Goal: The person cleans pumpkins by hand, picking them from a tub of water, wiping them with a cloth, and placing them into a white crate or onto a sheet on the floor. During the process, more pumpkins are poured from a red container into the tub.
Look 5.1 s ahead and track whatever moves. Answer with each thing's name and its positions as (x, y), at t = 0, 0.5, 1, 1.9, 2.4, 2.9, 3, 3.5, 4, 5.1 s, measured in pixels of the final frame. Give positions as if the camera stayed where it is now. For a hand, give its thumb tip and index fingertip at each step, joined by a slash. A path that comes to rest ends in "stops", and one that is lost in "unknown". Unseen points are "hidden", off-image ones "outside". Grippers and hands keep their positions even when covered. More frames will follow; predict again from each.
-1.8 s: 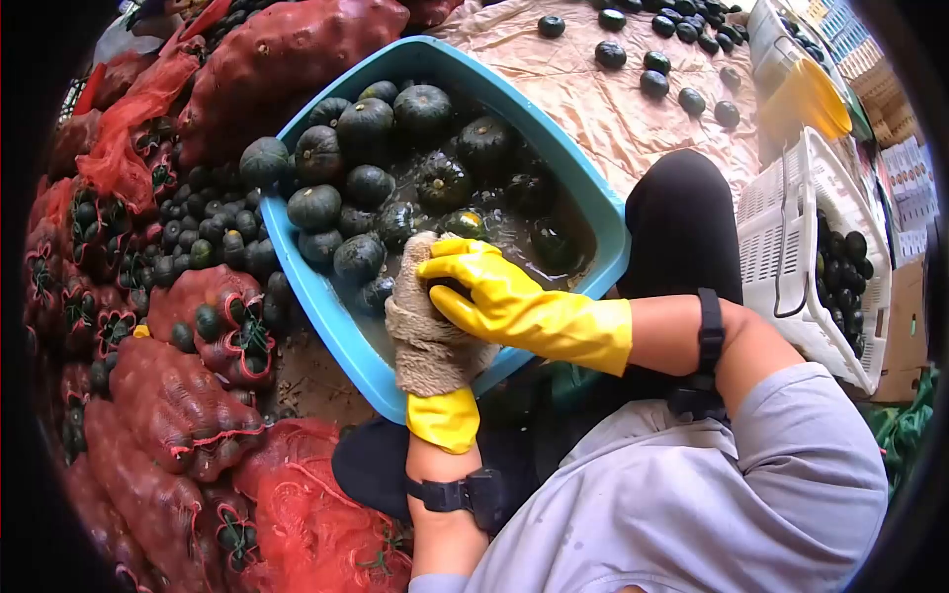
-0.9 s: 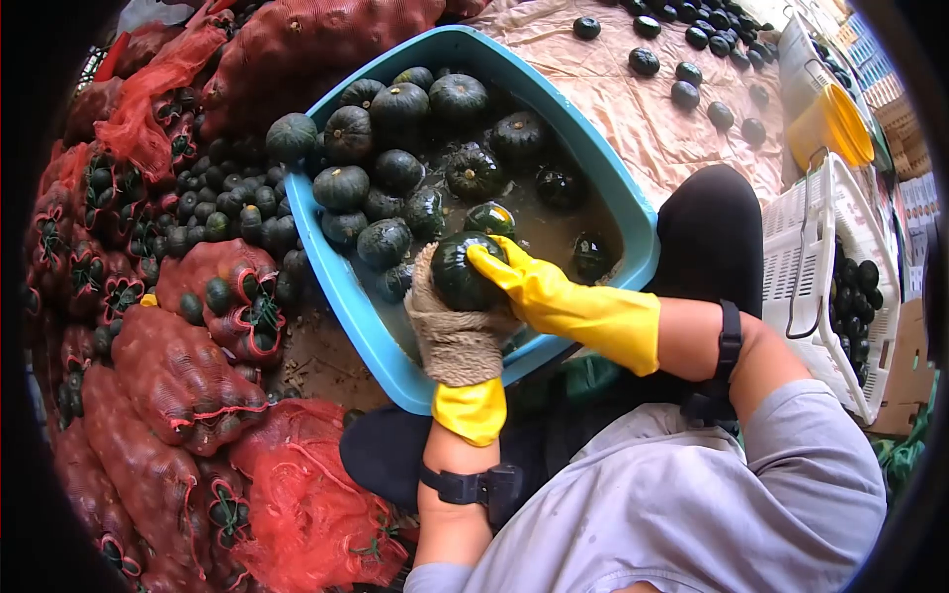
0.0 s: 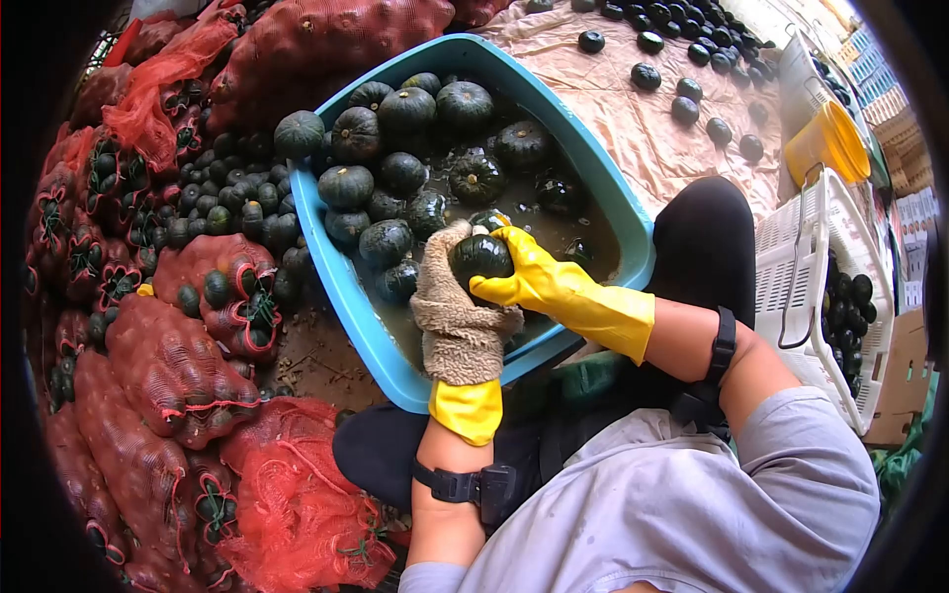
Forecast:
beige cloth: (460, 314) (441, 307) (438, 306) (456, 309) (432, 318) (429, 325) (443, 326) (439, 320) (420, 323) (438, 312)
dark green pumpkin: (575, 254) (575, 254) (530, 293) (484, 270) (469, 287) (464, 276) (462, 265) (467, 271) (468, 277) hidden
left hand: (515, 269)/(455, 232) (486, 280)/(447, 241) (485, 288)/(449, 250) (521, 266)/(467, 216) (500, 275)/(450, 226) (496, 279)/(442, 231) (500, 275)/(442, 232) (501, 290)/(450, 244) (495, 295)/(448, 249) (475, 271)/(422, 247)
right hand: (474, 286)/(484, 235) (846, 174)/(849, 159) (521, 316)/(499, 277) (471, 279)/(466, 226) (457, 290)/(444, 245) (459, 251)/(455, 224) (464, 248)/(466, 205) (475, 285)/(456, 227) (466, 292)/(460, 222) (549, 290)/(518, 252)

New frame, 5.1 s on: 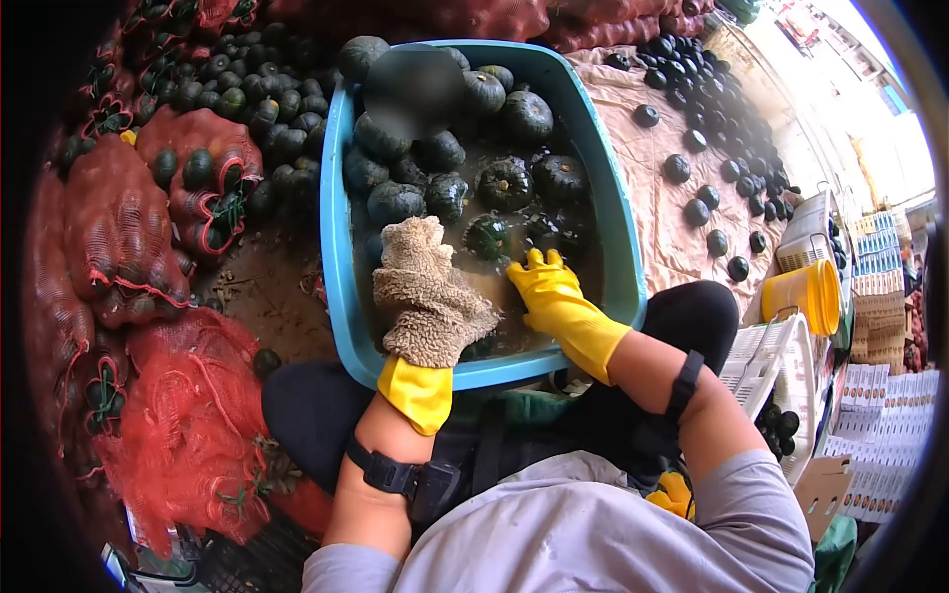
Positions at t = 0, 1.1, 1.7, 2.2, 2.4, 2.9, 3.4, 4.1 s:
beige cloth: (427, 294) (434, 293) (456, 308) (450, 275) (468, 315) (435, 311) (436, 310) (419, 305)
dark green pumpkin: (560, 178) (553, 190) (503, 230) (485, 296) (519, 228) (486, 272) (482, 263) (476, 271)
left hand: (481, 270)/(438, 225) (493, 294)/(464, 226) (512, 279)/(499, 230) (457, 257)/(494, 240) (526, 299)/(518, 231) (509, 313)/(482, 234) (496, 293)/(460, 230) (493, 298)/(454, 228)
right hand: (527, 317)/(513, 270) (542, 210)/(553, 167) (471, 253)/(489, 209) (469, 294)/(492, 235) (489, 239)/(516, 195) (505, 241)/(503, 214) (499, 257)/(492, 240) (496, 262)/(489, 235)

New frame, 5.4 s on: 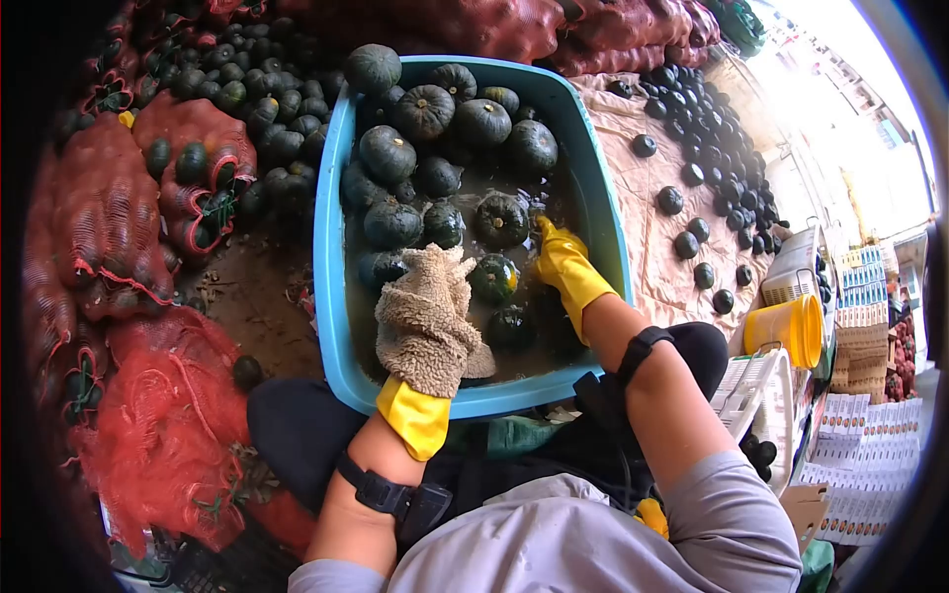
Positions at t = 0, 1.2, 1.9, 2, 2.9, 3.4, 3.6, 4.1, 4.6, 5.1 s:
beige cloth: (429, 323) (428, 333) (429, 329) (416, 327) (394, 319) (404, 323) (405, 323) (415, 320) (419, 323) (454, 340)
dark green pumpkin: (552, 246) (480, 305) (475, 287) (473, 305) hidden hidden hidden hidden hidden hidden
dark green pumpkin: (501, 219) (501, 219) (501, 219) (501, 219) (501, 219) (501, 219) (501, 219) (503, 216) (477, 300) (508, 281)
left hand: (455, 280)/(449, 253) (492, 311)/(478, 260) (491, 302)/(470, 251) (494, 314)/(473, 257) (468, 295)/(418, 246) (448, 284)/(440, 254) (402, 256)/(426, 244) (386, 250)/(426, 244) (509, 285)/(501, 257) (529, 319)/(523, 276)
right hand: (525, 266)/(536, 222) (468, 309)/(478, 267) (468, 316)/(489, 257) (470, 333)/(484, 260) (483, 336)/(477, 277) (476, 333)/(456, 280) (539, 266)/(533, 232) (481, 248)/(486, 198) (465, 294)/(472, 246) (484, 296)/(506, 247)

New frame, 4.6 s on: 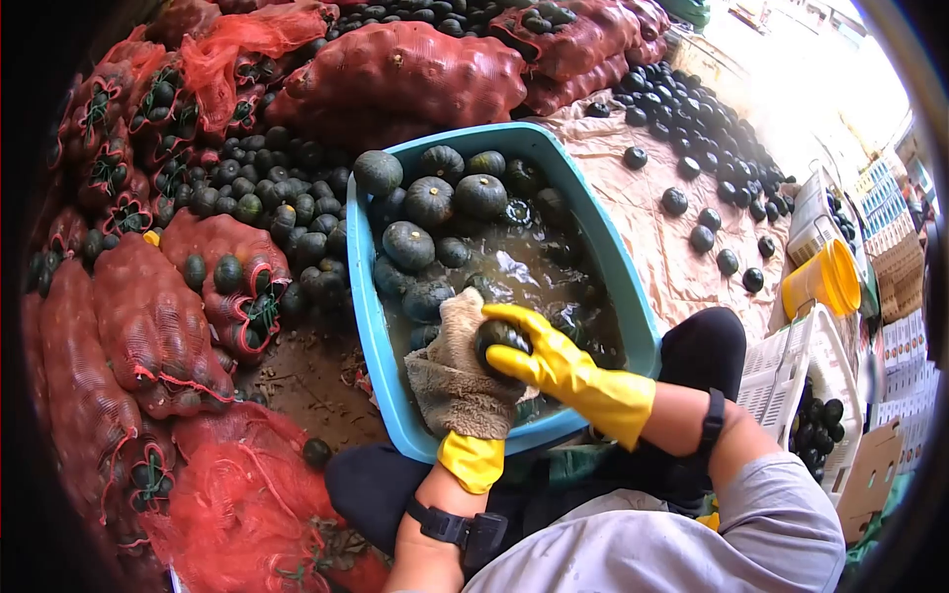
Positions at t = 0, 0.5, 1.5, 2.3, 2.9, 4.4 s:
beige cloth: (460, 377) (495, 385) (478, 382) (476, 384) (467, 382) (494, 384)
dark green pumpkin: (503, 347) (542, 323) (517, 334) (522, 340) (534, 349) hidden
left hand: (526, 328)/(517, 306) (557, 353)/(542, 317) (535, 354)/(492, 307) (532, 365)/(497, 312) (477, 320)/(483, 329) (564, 358)/(549, 310)
right hand: (494, 344)/(492, 302) (511, 342)/(521, 296) (506, 357)/(507, 312) (510, 351)/(504, 314) (513, 367)/(522, 316) (513, 355)/(517, 316)

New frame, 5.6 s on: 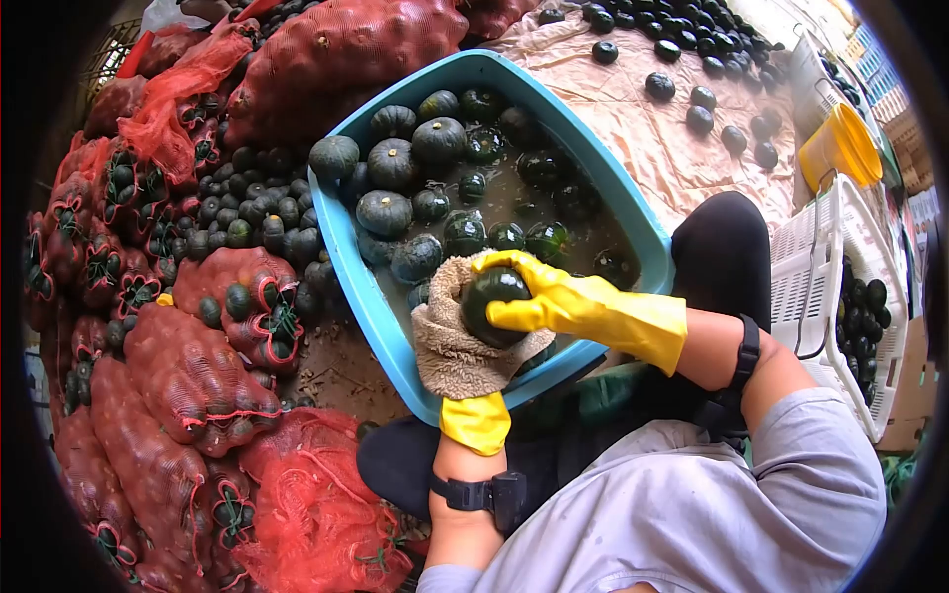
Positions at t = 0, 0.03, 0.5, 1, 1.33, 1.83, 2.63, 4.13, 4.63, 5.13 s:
beige cloth: (460, 341) (466, 344) (472, 331) (481, 335) (507, 331) (491, 331) (507, 348) (468, 344) (468, 337) (468, 331)
dark green pumpkin: (497, 305) (495, 301) (506, 304) (889, 176) hidden hidden hidden hidden hidden hidden
dark green pumpkin: (614, 268) (614, 268) (614, 268) (614, 268) (613, 265) (509, 309) (513, 266) (500, 304) (517, 298) hidden
left hand: (543, 310)/(488, 261) (541, 310)/(485, 262) (535, 291)/(512, 269) (477, 264)/(475, 262) (563, 312)/(540, 289) (542, 283)/(529, 259) (541, 291)/(510, 255) (524, 309)/(492, 272) (527, 307)/(487, 283) (447, 276)/(452, 265)
right hand: (498, 322)/(479, 265) (499, 313)/(483, 265) (497, 292)/(496, 275) (733, 143)/(691, 128) (597, 290)/(592, 258) (502, 316)/(494, 270) (485, 288)/(493, 240) (495, 323)/(482, 276) (512, 299)/(493, 263) (701, 202)/(682, 174)

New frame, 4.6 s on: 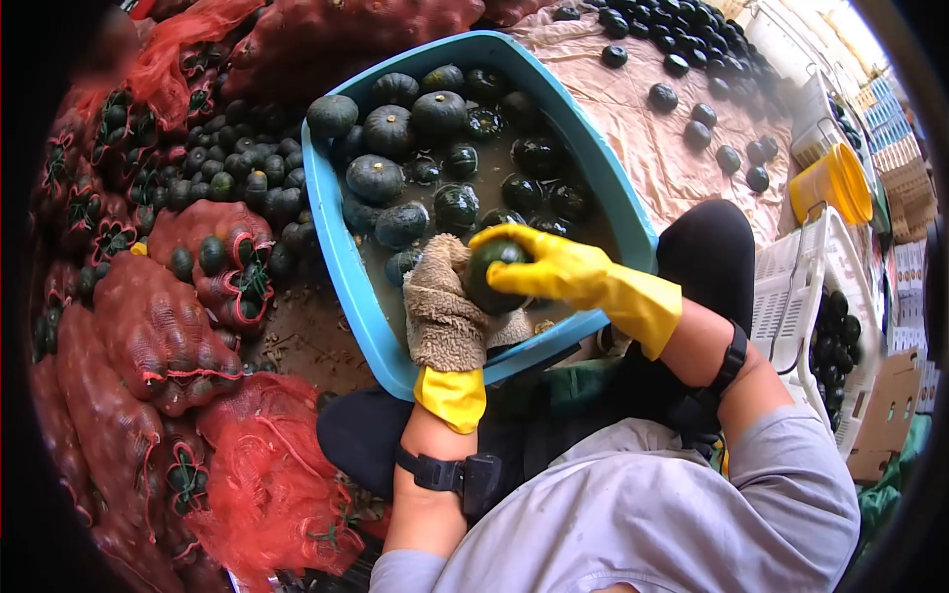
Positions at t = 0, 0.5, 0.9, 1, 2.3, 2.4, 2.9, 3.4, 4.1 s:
dark green pumpkin: hidden (536, 281) (517, 282) (516, 281) (492, 253) (485, 259) (483, 275) (490, 261) (500, 274)
left hand: (508, 286)/(471, 256) (430, 245)/(435, 236) (443, 251)/(446, 240) (450, 251)/(450, 242) (519, 279)/(474, 230) (513, 273)/(464, 224) (500, 271)/(471, 224) (512, 260)/(471, 229) (415, 234)/(447, 233)
right hand: (497, 273)/(480, 235) (698, 200)/(681, 173) (525, 308)/(505, 286) (521, 309)/(501, 276) (495, 224)/(488, 200) (486, 264)/(476, 213) (486, 301)/(474, 236) (476, 280)/(494, 222) (515, 239)/(473, 250)

